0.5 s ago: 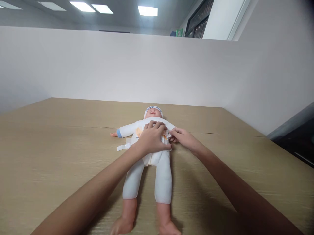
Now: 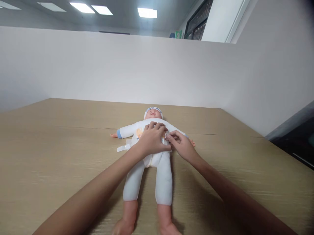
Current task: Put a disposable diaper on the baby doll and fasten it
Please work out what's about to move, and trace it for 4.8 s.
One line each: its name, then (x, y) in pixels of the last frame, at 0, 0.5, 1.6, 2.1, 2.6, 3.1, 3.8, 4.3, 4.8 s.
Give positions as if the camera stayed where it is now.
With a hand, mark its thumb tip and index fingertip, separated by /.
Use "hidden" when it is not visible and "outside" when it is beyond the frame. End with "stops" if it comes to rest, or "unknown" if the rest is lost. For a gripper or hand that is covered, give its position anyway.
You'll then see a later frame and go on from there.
left hand: (170, 146)/(168, 133) (169, 143)/(170, 127) (125, 148)/(117, 151) (122, 137)/(121, 136) (135, 126)/(133, 127) (148, 128)/(146, 128) (142, 133)/(141, 131) (140, 131)/(140, 128) (143, 177)/(140, 178)
right hand: (167, 135)/(167, 138) (169, 152)/(164, 137) (136, 136)/(133, 129) (135, 142)/(131, 147) (138, 127)/(137, 138) (148, 125)/(150, 134) (147, 132)/(152, 136) (155, 132)/(155, 131) (164, 186)/(162, 185)

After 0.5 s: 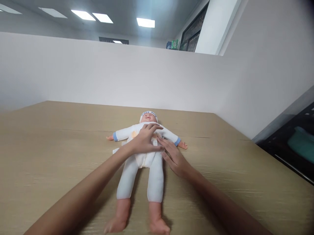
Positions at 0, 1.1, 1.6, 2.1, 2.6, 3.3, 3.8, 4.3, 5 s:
left hand: (162, 145)/(163, 130) (121, 151)/(113, 153) (117, 140)/(117, 139) (130, 129)/(129, 130) (142, 130)/(140, 131) (137, 135)/(136, 134) (135, 134)/(135, 131) (136, 177)/(133, 178) (141, 165)/(139, 166)
right hand: (162, 154)/(157, 139) (131, 139)/(129, 132) (130, 144)/(126, 149) (133, 130)/(132, 141) (142, 128)/(144, 137) (142, 134)/(146, 138) (149, 135)/(149, 133) (156, 185)/(154, 184) (151, 175)/(150, 169)

